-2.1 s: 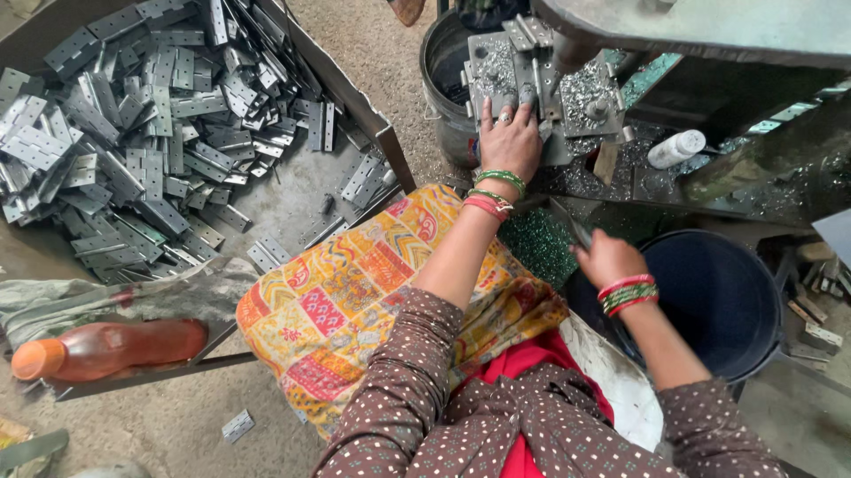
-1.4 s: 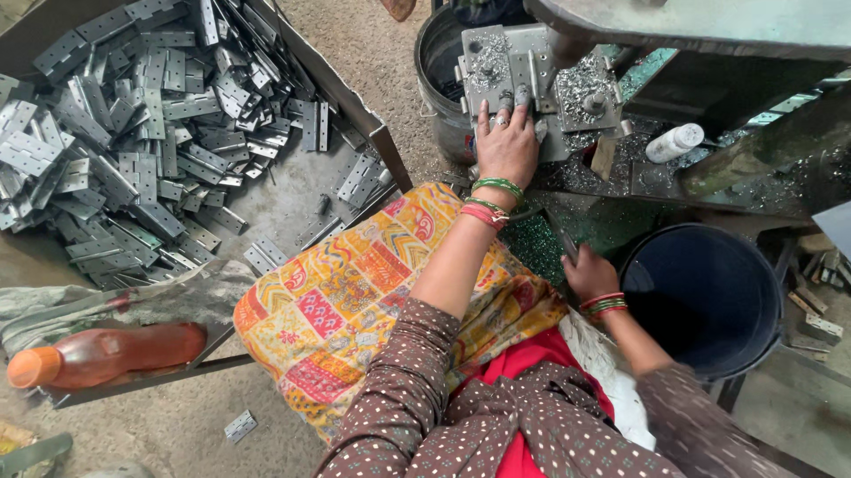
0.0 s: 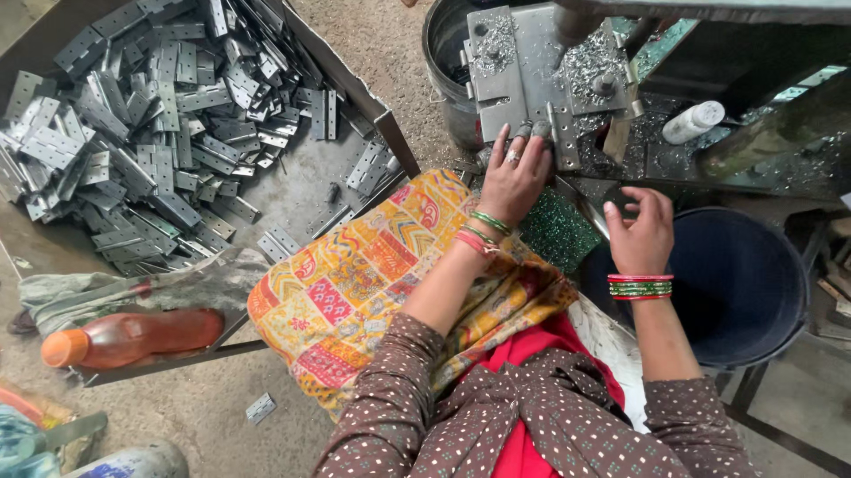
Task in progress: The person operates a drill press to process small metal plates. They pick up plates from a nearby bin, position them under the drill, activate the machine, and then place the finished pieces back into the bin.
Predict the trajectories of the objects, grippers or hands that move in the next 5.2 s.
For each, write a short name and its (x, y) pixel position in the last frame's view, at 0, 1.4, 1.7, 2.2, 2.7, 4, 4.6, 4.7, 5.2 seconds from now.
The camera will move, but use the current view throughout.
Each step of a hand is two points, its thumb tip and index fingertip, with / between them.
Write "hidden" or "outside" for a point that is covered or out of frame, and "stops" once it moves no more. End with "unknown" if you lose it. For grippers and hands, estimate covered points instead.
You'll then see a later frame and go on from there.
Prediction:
metal drill press lever handle: (593, 218) (593, 218) (593, 218) (593, 218) (575, 226) (572, 231) (573, 235) (575, 223) (571, 225)
steel hinge plate: (555, 135) (546, 105) (544, 101) (540, 99) (539, 96) (539, 82) (538, 68) (538, 53) (531, 60)
left hand: (543, 166)/(543, 156) (563, 141)/(542, 108) (559, 142)/(538, 108) (555, 136)/(535, 100) (556, 132)/(535, 102) (548, 122)/(534, 96) (542, 119)/(532, 96) stops
right hand: (609, 210)/(626, 195) (609, 213)/(619, 206) (606, 213)/(615, 206) (602, 215)/(611, 209) (566, 241)/(591, 236) stops

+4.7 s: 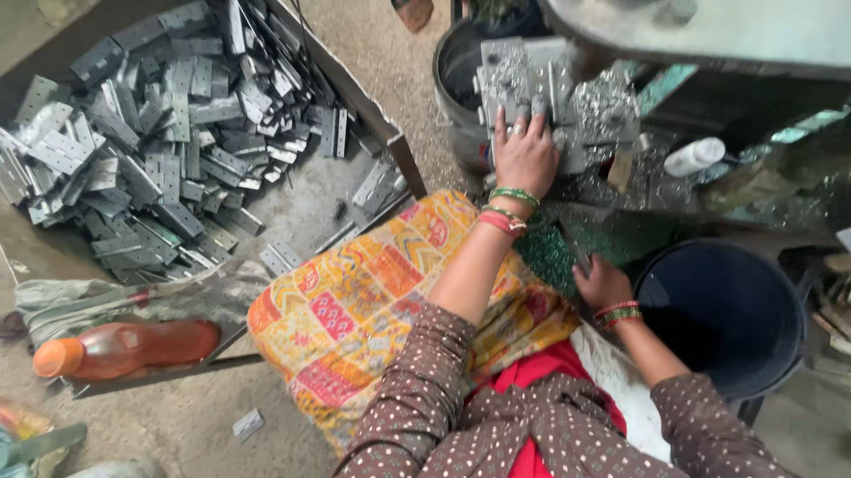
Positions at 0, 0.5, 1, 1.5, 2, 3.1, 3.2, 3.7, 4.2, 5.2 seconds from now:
steel hinge plate: (549, 90) (542, 96) (545, 84) (531, 95) (531, 95) (531, 95) (531, 95) (531, 95) (531, 95) (526, 62)
steel hinge plate: hidden hidden hidden hidden hidden hidden (359, 199) (476, 118) (536, 150) (536, 117)
left hand: (551, 153)/(542, 132) (547, 152)/(538, 131) (551, 144)/(541, 119) (483, 173)/(476, 145) (351, 201)/(349, 196) (359, 213)/(347, 202) (355, 211)/(335, 204) (484, 161)/(482, 150) (543, 185)/(532, 162) (540, 152)/(531, 137)

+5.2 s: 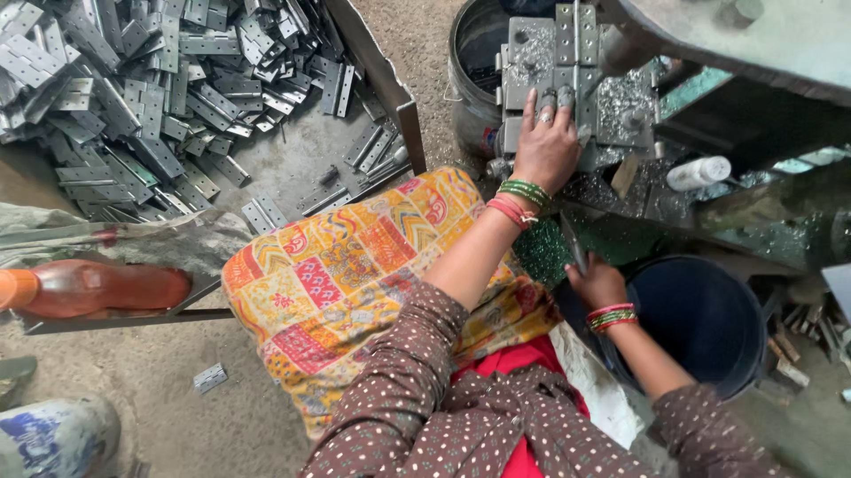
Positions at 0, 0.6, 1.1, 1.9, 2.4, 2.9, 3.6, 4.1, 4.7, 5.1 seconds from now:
metal drill press lever handle: (573, 247) (569, 246) (575, 241) (567, 247) (570, 244) (589, 234) (587, 230) (589, 224) (579, 241) (577, 239)
steel hinge plate: (574, 97) (571, 92) (570, 84) (570, 79) (575, 51) hidden hidden hidden hidden hidden
steel hinge plate: hidden hidden hidden hidden hidden (576, 126) (572, 124) (570, 116) (572, 116) (576, 89)
left hand: (573, 135)/(565, 118) (565, 142)/(559, 125) (569, 130)/(561, 123) (560, 128)/(555, 117) (565, 110)/(562, 101) (567, 175)/(567, 164) (561, 134)/(556, 113) (577, 151)/(562, 127) (566, 145)/(562, 132) (568, 135)/(564, 116)
right hand: (567, 265)/(585, 265) (567, 261)/(583, 256) (572, 261)/(594, 264) (560, 265)/(575, 261) (564, 264)/(577, 256) (585, 252)/(605, 252) (576, 250)/(597, 250) (583, 248)/(611, 249) (578, 262)/(604, 261) (570, 258)/(585, 259)

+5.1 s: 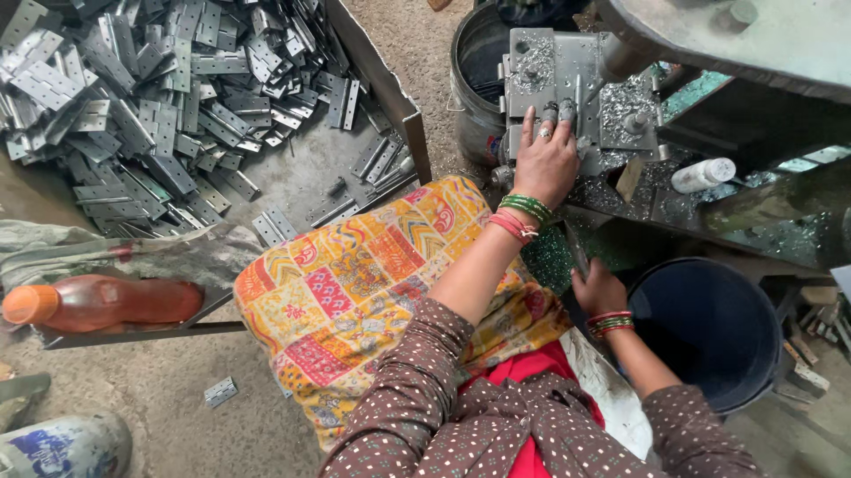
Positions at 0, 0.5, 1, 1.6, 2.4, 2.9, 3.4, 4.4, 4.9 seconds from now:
metal drill press lever handle: (577, 252) (578, 259) (587, 243) (592, 251) (529, 243) (529, 243) hidden hidden hidden
steel hinge plate: (576, 106) (577, 98) (575, 79) (581, 71) stops
bent wire tongs: hidden hidden hidden hidden hidden hidden (274, 133) (273, 163) (171, 150)
left hand: (568, 150)/(564, 132) (573, 149)/(566, 135) (572, 143)/(567, 132) (482, 211)/(480, 187) (336, 203)/(326, 183) (344, 202)/(343, 188) (311, 191)/(312, 174) (313, 211)/(287, 194) (77, 123)/(71, 128)
right hand: (571, 271)/(586, 272) (573, 276)/(592, 275) (583, 270)/(606, 268) (583, 272)/(609, 260) outside outside (320, 174)/(322, 165) (380, 40)/(393, 15) (376, 43)/(391, 23)

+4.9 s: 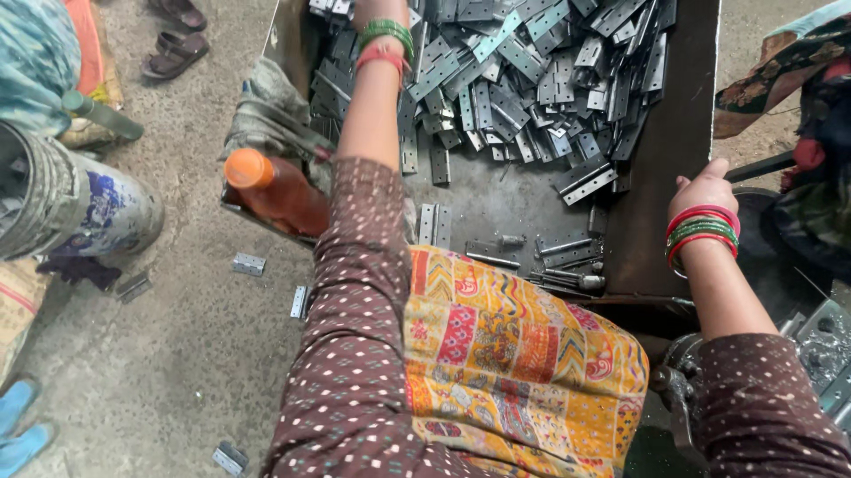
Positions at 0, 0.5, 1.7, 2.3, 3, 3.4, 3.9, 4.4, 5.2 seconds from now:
bent wire tongs: (436, 89) (377, 4) (457, 21) (472, 116) (441, 24) (457, 112) (457, 200) (528, 59) (517, 102)
left hand: (395, 0)/outside (394, 37)/(378, 5) (454, 71)/(446, 31) (444, 178)/(452, 139) (438, 87)/(434, 48) (432, 167)/(438, 136) (410, 257)/(425, 217) (521, 115)/(518, 86) (486, 162)/(494, 125)

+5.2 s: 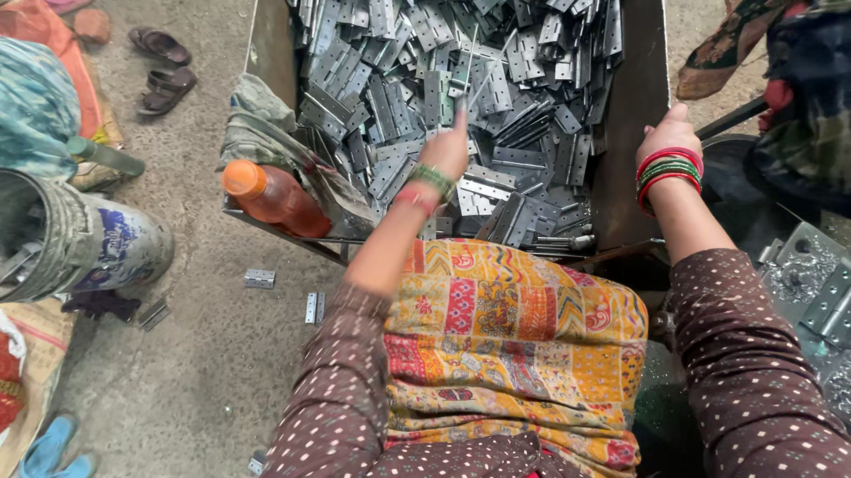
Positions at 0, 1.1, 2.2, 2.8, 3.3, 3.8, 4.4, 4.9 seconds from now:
bent wire tongs: (475, 80) (484, 55) (453, 92) (464, 173) (543, 154) (569, 149) (633, 222) (647, 199)
left hand: (455, 142)/(457, 106) (464, 107)/(466, 92) (449, 141)/(447, 122) (421, 252)/(435, 210) (526, 237)/(524, 199) (545, 215)/(543, 181) (559, 232)/(569, 232) (528, 206)/(533, 194)
right hand: (649, 129)/(675, 124) (648, 123)/(675, 112) (652, 122)/(681, 113) (653, 120)/(679, 114) (662, 131)/(703, 127) (636, 172)/(664, 160) (582, 230)/(578, 221) (645, 227)/(620, 216)

